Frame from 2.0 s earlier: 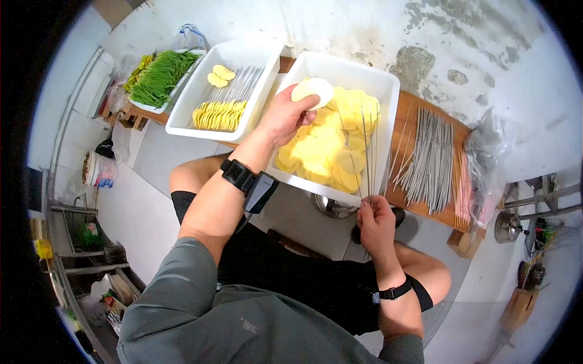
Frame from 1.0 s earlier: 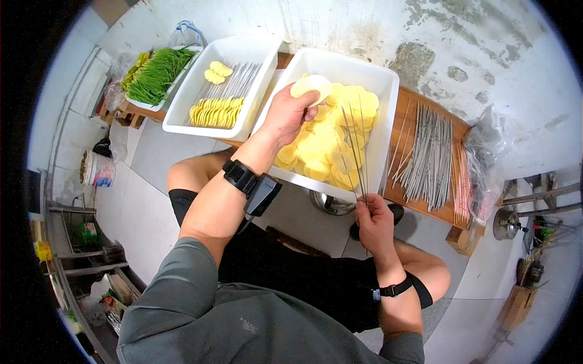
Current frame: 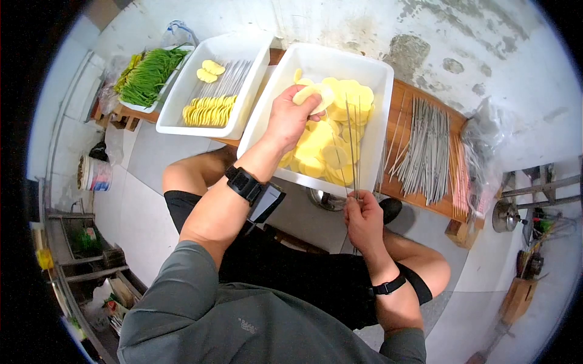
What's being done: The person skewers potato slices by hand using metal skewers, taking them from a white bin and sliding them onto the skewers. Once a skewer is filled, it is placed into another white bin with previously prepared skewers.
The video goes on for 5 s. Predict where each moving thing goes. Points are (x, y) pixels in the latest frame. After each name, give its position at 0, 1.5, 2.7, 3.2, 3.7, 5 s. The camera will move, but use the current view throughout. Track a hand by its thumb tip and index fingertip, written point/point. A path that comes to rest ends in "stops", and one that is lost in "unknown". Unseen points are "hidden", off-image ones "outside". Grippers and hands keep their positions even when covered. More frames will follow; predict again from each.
bunch of metal skewers: (354, 159) (367, 156) (361, 156) (357, 159) (351, 158) (349, 158)
single metal skewer: (342, 168) (354, 155) (348, 157) (348, 167) (344, 167) (342, 165)
small potato slice: (336, 157) (351, 143) (341, 144) (347, 143) (341, 142) (337, 142)
large potato slice: (313, 97) (339, 110) (332, 113) (327, 117) (325, 113) (321, 112)
left hand: (320, 94)/(318, 89) (343, 131)/(341, 125) (333, 114)/(337, 109) (349, 143)/(341, 133) (342, 140)/(334, 134) (342, 138)/(321, 119)
right hand: (348, 196)/(347, 196) (359, 183)/(356, 184) (355, 186)/(352, 186) stops

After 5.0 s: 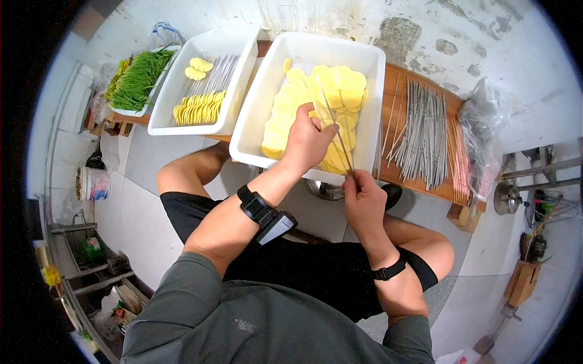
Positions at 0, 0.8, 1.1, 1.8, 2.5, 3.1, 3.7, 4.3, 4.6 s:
bunch of metal skewers: (343, 146) (343, 148) (343, 146) (337, 146) (331, 148) (333, 149) (334, 147) (327, 149) (328, 150)
single metal skewer: (336, 153) (326, 148) (310, 144) (316, 152) (315, 151) (315, 149) (309, 147) stops
small potato slice: (330, 129) (324, 129) (309, 113) (314, 116) (312, 114) (313, 112) (308, 109) (300, 102) (300, 101)
large potato slice: (312, 100) (311, 106) (298, 89) (301, 88) (301, 86) (301, 86) (294, 83) (285, 77) (286, 76)
left hand: (335, 125)/(312, 107) (320, 114)/(327, 109) (303, 97)/(309, 90) (311, 95)/(321, 90) (311, 91)/(320, 85) (309, 89)/(318, 84) (303, 93)/(312, 96) (298, 91)/(306, 91) (303, 92)/(309, 89)
right hand: (349, 176)/(350, 171) (346, 179)/(348, 173) (348, 179)/(350, 173) (326, 186)/(334, 179) (324, 188)/(325, 185) (325, 189)/(326, 187) (333, 181)/(331, 178) (337, 180)/(338, 180) (336, 180)/(336, 181)

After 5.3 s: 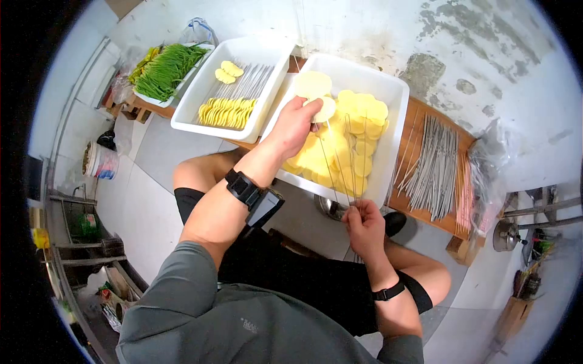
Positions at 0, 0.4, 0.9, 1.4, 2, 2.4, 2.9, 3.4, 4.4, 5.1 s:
single metal skewer: (326, 159) (326, 161) (327, 160) (332, 162) (334, 161) (338, 162) (331, 162) (331, 162) (339, 164) (338, 163)
small potato slice: (324, 109) (326, 108) (331, 109) (335, 108) (334, 107) (343, 116) (338, 120) (339, 120) (349, 128) (350, 130)
large potato slice: (312, 85) (315, 83) (322, 83) (325, 82) (324, 82) (332, 89) (327, 94) (328, 94) (340, 100) (341, 101)
left hand: (320, 98)/(326, 97) (323, 98)/(328, 96) (330, 100)/(333, 93) (335, 100)/(336, 90) (333, 103)/(333, 92) (339, 106)/(342, 104) (330, 104)/(341, 109) (331, 105)/(339, 107) (341, 115)/(351, 116) (342, 113)/(348, 96)

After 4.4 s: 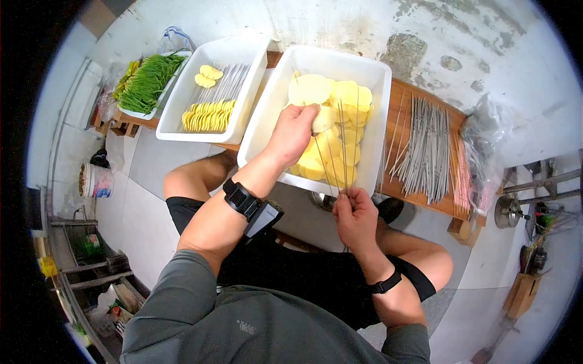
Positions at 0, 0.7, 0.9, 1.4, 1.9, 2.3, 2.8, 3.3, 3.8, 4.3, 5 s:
bunch of metal skewers: (344, 162) (344, 162) (346, 162) (349, 161) (344, 162) (348, 155) (345, 157) (350, 144) (348, 127) (400, 132) (417, 147)
single metal skewer: (321, 157) (319, 155) (320, 156) (327, 161) (322, 163) (326, 171) (283, 130) (202, 73) (206, 84) hidden hidden
small potato slice: (322, 118) (323, 121) (324, 121) (325, 133) (319, 136) (330, 152) (290, 119) (205, 69) (210, 79) stops
large potato slice: (310, 90) (310, 91) (311, 92) (319, 104) (314, 108) (328, 125) (284, 93) (207, 56) (212, 71) stops
left hand: (318, 105)/(329, 105) (317, 103)/(322, 85) (318, 102)/(322, 85) (314, 96)/(326, 91) (304, 95)/(316, 97) (321, 113)/(331, 118) (288, 107)/(292, 109) (208, 58)/(203, 66) (208, 76)/(201, 76) (290, 86)/(286, 81) (353, 153)/(347, 138)
right hand: (340, 194)/(339, 194) (341, 195)/(341, 195) (341, 195)/(341, 196) (345, 192)/(346, 193) (339, 194)/(339, 194) (340, 185)/(338, 185) (351, 174)/(347, 175) (350, 168)/(346, 170) (342, 158)/(339, 160) (394, 153)/(390, 151) (412, 172)/(409, 169)

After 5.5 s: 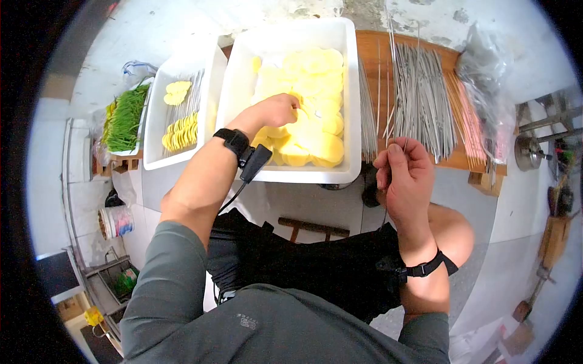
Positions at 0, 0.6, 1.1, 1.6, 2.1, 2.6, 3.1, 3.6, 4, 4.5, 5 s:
bunch of metal skewers: (394, 109) (382, 107) (380, 108) (374, 108) (363, 122) (333, 139) (327, 142) (325, 144) (324, 146) stops
round potato slice: hidden (324, 114) (313, 98) (299, 94) (273, 95) (262, 92) (242, 90) (244, 90) (244, 90) (260, 92) (264, 95)
left hand: (295, 115)/(295, 104) (324, 129)/(334, 113) (309, 93)/(302, 90) (297, 89)/(294, 90) (271, 98)/(270, 89) (257, 91)/(266, 86) (243, 90)/(248, 81) (247, 91)/(251, 84) (247, 91)/(252, 85) (257, 90)/(259, 81) (260, 91)/(260, 83)
right hand: (393, 143)/(390, 140) (385, 144)/(383, 140) (382, 145)/(380, 142) (378, 143)/(375, 142) (363, 153)/(363, 154) (333, 173)/(338, 173) (333, 180)/(333, 176) (330, 181)/(329, 178) (329, 182)/(328, 178) stops

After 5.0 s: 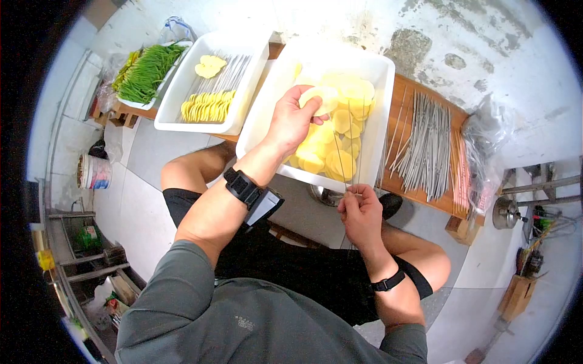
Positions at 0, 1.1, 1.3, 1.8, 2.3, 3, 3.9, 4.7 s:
bunch of metal skewers: (351, 159) (388, 152) (390, 152) (385, 155) (381, 153) (384, 153) (379, 153) (365, 156)
round potato slice: (320, 100) (383, 130) (383, 130) (376, 133) (371, 133) (373, 132) (366, 132) (347, 121)
oval potato slice: hidden (328, 129) (328, 114) (332, 120) hidden hidden hidden hidden
pale potato slice: hidden hidden hidden hidden hidden hidden (316, 111) (329, 97)
left hand: (320, 96)/(319, 89) (324, 136)/(326, 119) (331, 117)/(326, 107) (336, 121)/(335, 114) (329, 161)/(336, 148) (319, 129)/(316, 127) (314, 112)/(308, 112) (326, 96)/(330, 89)
right hand: (346, 190)/(346, 189) (383, 174)/(381, 173) (383, 175)/(382, 175) (378, 178)/(377, 177) (375, 179)/(373, 177) (377, 179)/(375, 177) (372, 179)/(370, 177) (355, 185)/(355, 183)

